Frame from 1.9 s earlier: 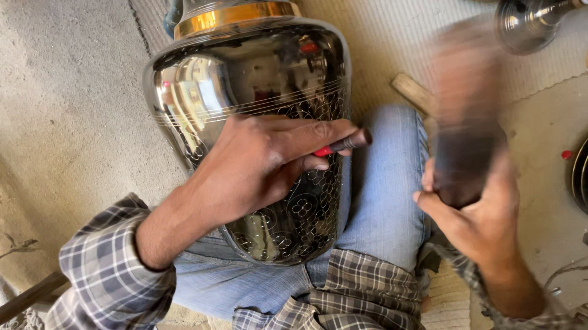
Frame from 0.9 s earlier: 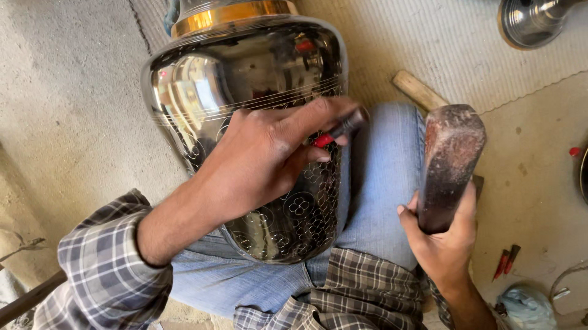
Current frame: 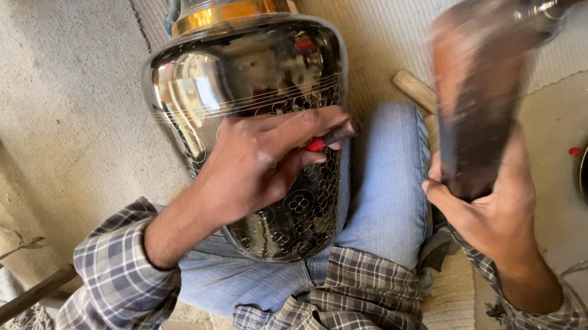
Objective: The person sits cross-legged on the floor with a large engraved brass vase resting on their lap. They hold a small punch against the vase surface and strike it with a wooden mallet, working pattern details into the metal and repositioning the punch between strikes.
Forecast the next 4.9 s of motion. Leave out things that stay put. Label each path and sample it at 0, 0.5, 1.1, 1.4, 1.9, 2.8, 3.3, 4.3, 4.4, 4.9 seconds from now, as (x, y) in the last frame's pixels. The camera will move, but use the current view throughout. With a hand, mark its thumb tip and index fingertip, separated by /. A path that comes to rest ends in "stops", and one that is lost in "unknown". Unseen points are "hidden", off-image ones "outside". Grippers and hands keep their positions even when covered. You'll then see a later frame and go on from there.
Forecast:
small metal punch with red band: (327, 138) (295, 125) (295, 157) (312, 163) (341, 197) (336, 180) (293, 158) (242, 181) (254, 165) (309, 167)
dark wooden mallet stick: (478, 105) (479, 121) (537, 119) (421, 138) (434, 195) (411, 182) (417, 89) (286, 138) (337, 105) (561, 225)
left hand: (313, 148)/(339, 116) (294, 134)/(311, 101) (299, 177)/(300, 135) (307, 174)/(323, 143) (322, 199)/(364, 193) (299, 180)/(350, 170) (292, 167)/(296, 137) (258, 175)/(222, 159) (270, 167)/(247, 144) (304, 184)/(325, 147)
right hand: (429, 181)/(476, 113) (422, 180)/(474, 129) (441, 198)/(517, 163) (432, 198)/(476, 160) (398, 232)/(462, 201) (412, 217)/(454, 189) (429, 165)/(442, 100) (419, 152)/(339, 105) (403, 163)/(398, 77) (463, 207)/outside

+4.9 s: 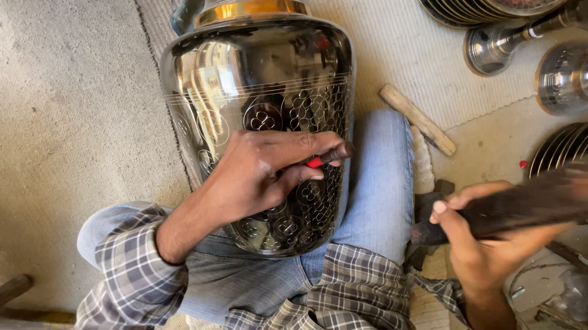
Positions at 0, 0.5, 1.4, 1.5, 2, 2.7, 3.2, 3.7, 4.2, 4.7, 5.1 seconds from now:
small metal punch with red band: (325, 158) (345, 192) (342, 171) (337, 162) (266, 157) (269, 147) (281, 144) hidden hidden hidden hidden
dark wooden mallet stick: (519, 207) (397, 206) (419, 176) (418, 152) (305, 79) (333, 113) (295, 76) (204, 140) (263, 152) (255, 143) (278, 136)
left hand: (317, 175)/(342, 139) (319, 193)/(363, 186) (303, 174)/(356, 160) (297, 168)/(345, 151) (277, 158)/(268, 137) (279, 147)/(268, 137) (282, 151)/(289, 124) (258, 178)/(192, 186) (269, 188)/(189, 203) (267, 182)/(199, 188) (267, 171)/(232, 161)
right hand: (445, 198)/(549, 169) (392, 223)/(429, 197) (403, 205)/(439, 172) (407, 195)/(444, 149) (409, 131)/(363, 73) (415, 132)/(383, 77) (401, 114)/(358, 30) (352, 92)/(219, 95) (375, 126)/(269, 134) (369, 109)/(246, 112) (394, 109)/(277, 102)

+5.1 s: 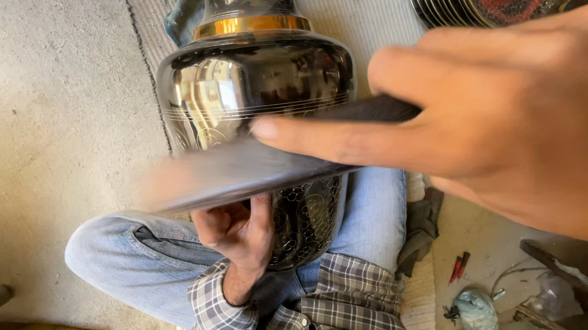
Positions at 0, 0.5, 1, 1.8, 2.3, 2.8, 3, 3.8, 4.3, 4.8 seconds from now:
small metal punch with red band: hidden (300, 174) (330, 193) (344, 197) (318, 188) (289, 200) (283, 207) (286, 197) (288, 191) (326, 179)
dark wooden mallet stick: (280, 160) (364, 145) (393, 180) (475, 207) (358, 163) (314, 175) (307, 184) (284, 194) (314, 164) (403, 164)
left hand: (264, 184)/(229, 175) (299, 176)/(303, 160) (294, 193)/(342, 180) (310, 195)/(355, 187) (310, 192)/(320, 173) (298, 200)/(285, 186) (294, 202)/(277, 197) (285, 200)/(262, 192) (297, 194)/(287, 182) (322, 186)/(335, 164)
right hand: (396, 132)/(281, 130) (418, 167)/(404, 127) (410, 201)/(424, 182) (424, 201)/(501, 178) (399, 185)/(402, 148) (392, 180)/(330, 158) (390, 177)/(325, 168) (391, 181)/(316, 181) (396, 173)/(348, 142) (403, 193)/(428, 161)

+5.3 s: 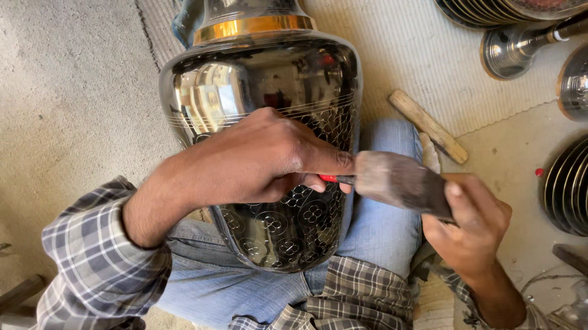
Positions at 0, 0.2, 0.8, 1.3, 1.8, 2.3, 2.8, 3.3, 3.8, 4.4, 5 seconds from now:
small metal punch with red band: (338, 179) (331, 167) (271, 156) (231, 172) (264, 165) (338, 161) (389, 189) (391, 187) (347, 191) (379, 215) (366, 236)
dark wooden mallet stick: (406, 185) (403, 161) (332, 115) (254, 61) (308, 116) (479, 99) (516, 173) (464, 172) (422, 124) (392, 160) (438, 216)
left hand: (304, 170)/(370, 168) (288, 166)/(349, 148) (281, 153)/(268, 123) (261, 163)/(210, 162) (274, 160)/(231, 140) (330, 174)/(343, 140) (339, 183)/(410, 176) (335, 191)/(402, 173) (359, 196)/(352, 177) (392, 210)/(379, 195) (355, 238)/(376, 225)
right hand: (423, 194)/(488, 177) (419, 181)/(469, 151) (443, 137)/(396, 66) (405, 120)/(288, 56) (388, 103)/(285, 43) (457, 173)/(469, 103) (441, 211)/(513, 180) (458, 204)/(517, 174) (509, 184)/(482, 114) (531, 190)/(497, 144) (412, 240)/(438, 205)

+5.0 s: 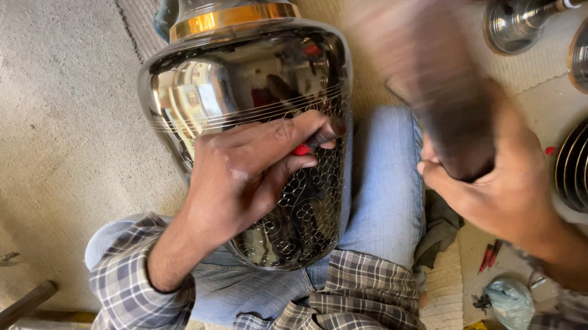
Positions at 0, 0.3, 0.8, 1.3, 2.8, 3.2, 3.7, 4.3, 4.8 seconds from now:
small metal punch with red band: (313, 141) (334, 141) (364, 172) (333, 169) hidden hidden outside (255, 320) (280, 238)
dark wooden mallet stick: (436, 87) (409, 128) (519, 168) (477, 135) (467, 192) (430, 202) (504, 277) (529, 285) (443, 201)
left hand: (301, 153)/(325, 113) (309, 155)/(346, 120) (332, 178)/(380, 158) (320, 179)/(342, 151) outside outside outside (268, 321)/(248, 311) (299, 234)/(262, 233)
right hand: (397, 152)/(434, 47) (441, 175)/(455, 122) (423, 198)/(505, 159) (440, 183)/(495, 135) (423, 231)/(452, 205) (398, 241)/(411, 225) (433, 301)/(472, 268) (426, 302)/(459, 280) (417, 252)/(436, 233)

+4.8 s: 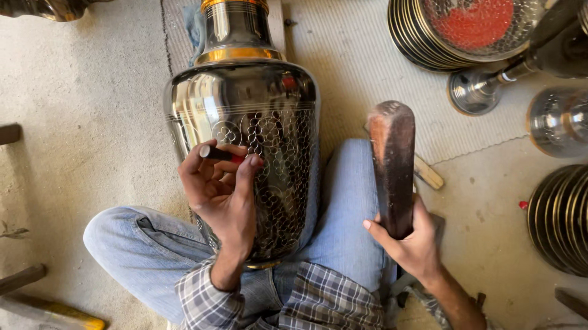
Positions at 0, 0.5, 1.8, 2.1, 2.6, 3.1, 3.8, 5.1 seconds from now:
small metal punch with red band: (227, 156) (299, 124) (280, 103) (257, 124) (274, 122) (312, 130) (322, 166) (255, 137)
dark wooden mallet stick: (393, 171) (390, 159) (376, 159) (353, 117) (328, 72) (363, 138) (390, 181) (344, 65)
left hand: (246, 159)/(210, 144) (290, 137)/(304, 112) (283, 116)/(283, 85) (270, 132)/(250, 109) (278, 129)/(269, 108) (297, 141)/(318, 115) (302, 169)/(336, 164) (268, 142)/(249, 118)
right hand: (369, 223)/(387, 204) (362, 210)/(379, 190) (362, 197)/(391, 155) (377, 151)/(387, 107) (376, 118)/(370, 47) (379, 179)/(387, 128) (342, 212)/(403, 179) (385, 126)/(413, 55)

